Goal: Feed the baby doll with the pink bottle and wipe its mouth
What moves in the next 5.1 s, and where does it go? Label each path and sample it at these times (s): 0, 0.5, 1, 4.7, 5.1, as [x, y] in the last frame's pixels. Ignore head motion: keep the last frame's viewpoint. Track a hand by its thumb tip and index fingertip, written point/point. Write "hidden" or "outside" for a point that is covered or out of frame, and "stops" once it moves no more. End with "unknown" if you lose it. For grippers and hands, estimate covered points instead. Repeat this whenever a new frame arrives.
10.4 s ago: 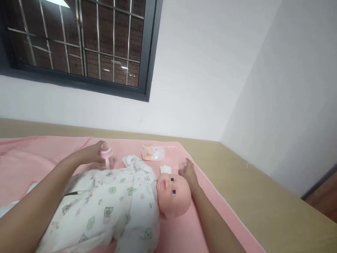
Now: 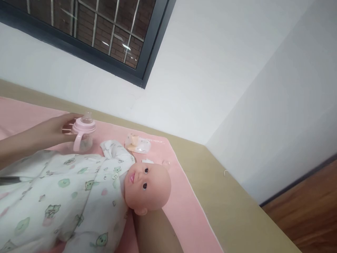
pink baby bottle: [83, 134] [84, 138] [84, 141] [79, 140] [79, 140]
baby doll in white pajamas: [73, 197] [73, 197] [72, 197] [82, 204] [82, 204]
white folded wipe: [148, 161] [148, 161] [148, 161] hidden [152, 166]
left hand: [91, 134]/[89, 119] [91, 138]/[88, 125] [85, 145]/[86, 130] [172, 166]/[161, 173] [172, 170]/[159, 174]
right hand: [144, 158]/[146, 163] [146, 165]/[144, 164] [140, 169]/[136, 167] [158, 149]/[153, 146] [152, 161]/[150, 156]

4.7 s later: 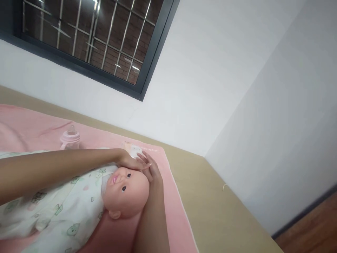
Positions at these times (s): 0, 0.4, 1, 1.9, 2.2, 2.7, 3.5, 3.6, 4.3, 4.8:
white folded wipe: hidden [137, 170] [134, 167] [122, 151] [107, 167] [108, 177] [108, 177] [110, 176] [116, 172] [118, 173]
left hand: [154, 170]/[146, 178] [153, 173]/[143, 179] [137, 159]/[135, 154] [127, 160]/[125, 154] [117, 173]/[114, 167] [112, 181]/[114, 182] [104, 176]/[114, 179] [106, 176]/[114, 179] [116, 172]/[120, 176] [119, 173]/[123, 176]
right hand: [146, 154]/[142, 152] [141, 168]/[141, 163] [138, 164]/[141, 164] [143, 156]/[140, 156] [141, 157]/[140, 156] stops

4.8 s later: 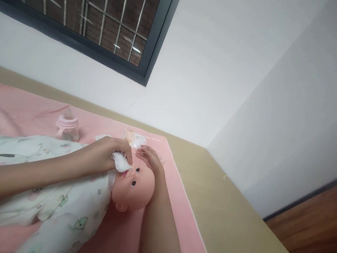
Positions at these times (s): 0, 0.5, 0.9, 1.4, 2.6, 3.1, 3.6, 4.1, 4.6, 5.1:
white folded wipe: [122, 162] [119, 167] [122, 163] [108, 169] [114, 165] [118, 162] [118, 170] [120, 167] [118, 158] [114, 153]
left hand: [124, 164]/[128, 167] [117, 167]/[125, 171] [121, 163]/[128, 168] [113, 169]/[119, 175] [112, 162]/[123, 168] [109, 163]/[126, 166] [113, 169]/[127, 174] [113, 166]/[129, 171] [124, 162]/[133, 150] [119, 153]/[124, 135]
right hand: [143, 147]/[142, 146] [143, 146]/[141, 147] [143, 146]/[142, 146] [143, 146]/[142, 147] [143, 147]/[142, 147] [143, 147]/[141, 147] [143, 147]/[141, 147] [143, 147]/[141, 147] [144, 145]/[142, 145] [120, 146]/[113, 145]

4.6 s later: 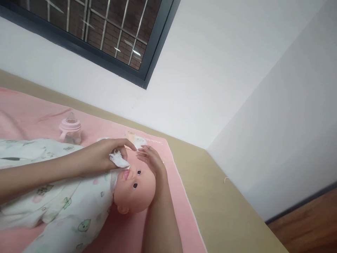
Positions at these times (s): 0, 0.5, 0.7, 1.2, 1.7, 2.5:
white folded wipe: [119, 160] [115, 155] [113, 156] [106, 157] [105, 150] [130, 156]
left hand: [126, 164]/[134, 152] [121, 156]/[125, 138] [117, 155]/[123, 137] [109, 155]/[119, 134] [107, 147]/[116, 131] [72, 108]/[76, 102]
right hand: [145, 147]/[142, 147] [122, 149]/[115, 148] [117, 146]/[111, 146] [99, 149]/[91, 150] [101, 145]/[91, 140] [137, 154]/[136, 152]

